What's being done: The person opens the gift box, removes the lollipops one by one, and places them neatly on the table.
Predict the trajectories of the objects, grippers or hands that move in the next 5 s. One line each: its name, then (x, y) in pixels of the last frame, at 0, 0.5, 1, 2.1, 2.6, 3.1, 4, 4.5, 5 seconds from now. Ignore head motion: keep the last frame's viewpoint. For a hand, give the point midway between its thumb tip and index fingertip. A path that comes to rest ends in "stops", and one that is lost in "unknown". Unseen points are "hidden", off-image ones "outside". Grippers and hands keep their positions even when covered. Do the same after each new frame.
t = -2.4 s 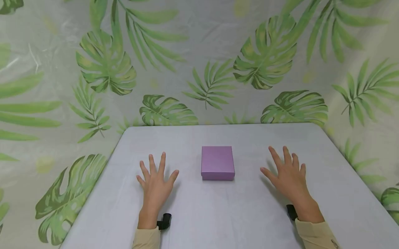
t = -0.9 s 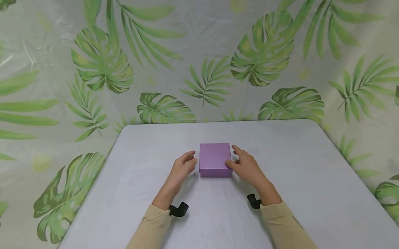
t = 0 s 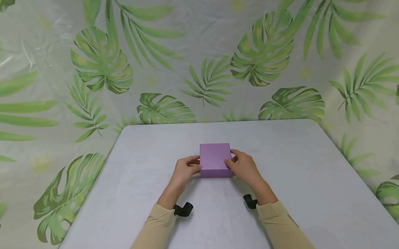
purple gift box lid: (215, 157) (215, 156) (215, 155) (202, 148) (190, 148) (181, 153) (168, 167) stops
left hand: (204, 160) (204, 160) (203, 158) (189, 150) (174, 151) (160, 146) (152, 159) stops
right hand: (230, 155) (230, 154) (230, 152) (220, 145) (210, 147) (201, 150) (182, 171) stops

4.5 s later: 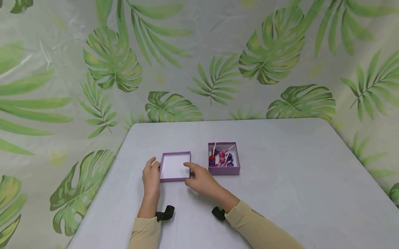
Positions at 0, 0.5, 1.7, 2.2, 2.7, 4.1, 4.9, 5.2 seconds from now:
red lollipop: (212, 158) (212, 158) (212, 158) (212, 158) (212, 158) (217, 157) (223, 153) (227, 149)
left hand: (159, 160) (159, 159) (202, 151) (209, 156) (212, 158) stops
right hand: (188, 171) (189, 170) (210, 151) (216, 149) (216, 150) (219, 150) (227, 143) (232, 141)

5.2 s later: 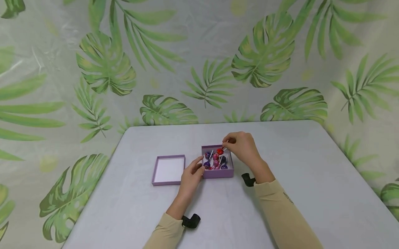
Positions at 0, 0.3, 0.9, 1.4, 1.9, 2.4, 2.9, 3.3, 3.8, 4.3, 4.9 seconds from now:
red lollipop: (220, 151) (225, 148) (236, 144) (237, 150) (237, 153) (238, 154) (237, 154) (237, 154) (238, 155) (238, 155) hidden
right hand: (225, 143) (231, 140) (243, 137) (243, 143) (245, 147) (248, 150) (248, 153) (248, 154) (252, 145) (242, 143) (228, 149)

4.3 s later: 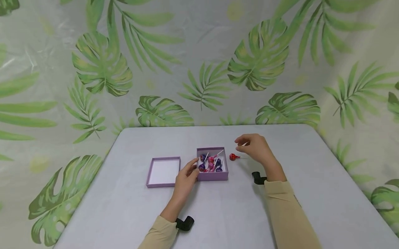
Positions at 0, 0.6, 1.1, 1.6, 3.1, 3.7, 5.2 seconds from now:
pink lollipop: (211, 160) (211, 160) (211, 160) (211, 160) (211, 160) (216, 160) (233, 159)
right hand: (238, 145) (224, 151) (218, 157) (217, 157) (218, 164) (222, 157) (244, 153)

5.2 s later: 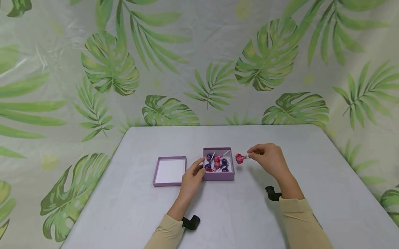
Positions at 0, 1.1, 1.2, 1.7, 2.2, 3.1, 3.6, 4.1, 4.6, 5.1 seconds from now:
right hand: (251, 153) (253, 160) (253, 160) (253, 163) (255, 165) (254, 160) (249, 158) (239, 153) (225, 152) (217, 155)

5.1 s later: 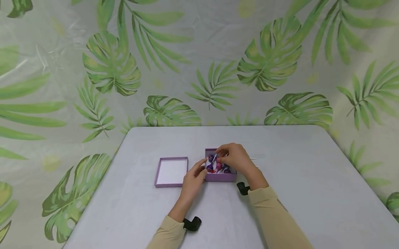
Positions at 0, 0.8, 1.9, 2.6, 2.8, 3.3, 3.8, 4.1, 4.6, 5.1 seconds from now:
purple lollipop: (210, 168) (210, 168) (210, 168) (211, 167) (211, 167) (210, 167) (210, 167) (212, 165) (218, 162) (231, 160)
right hand: (219, 156) (216, 158) (215, 156) (214, 154) (213, 155) (211, 155) (216, 159) (219, 158) (227, 155) (240, 155)

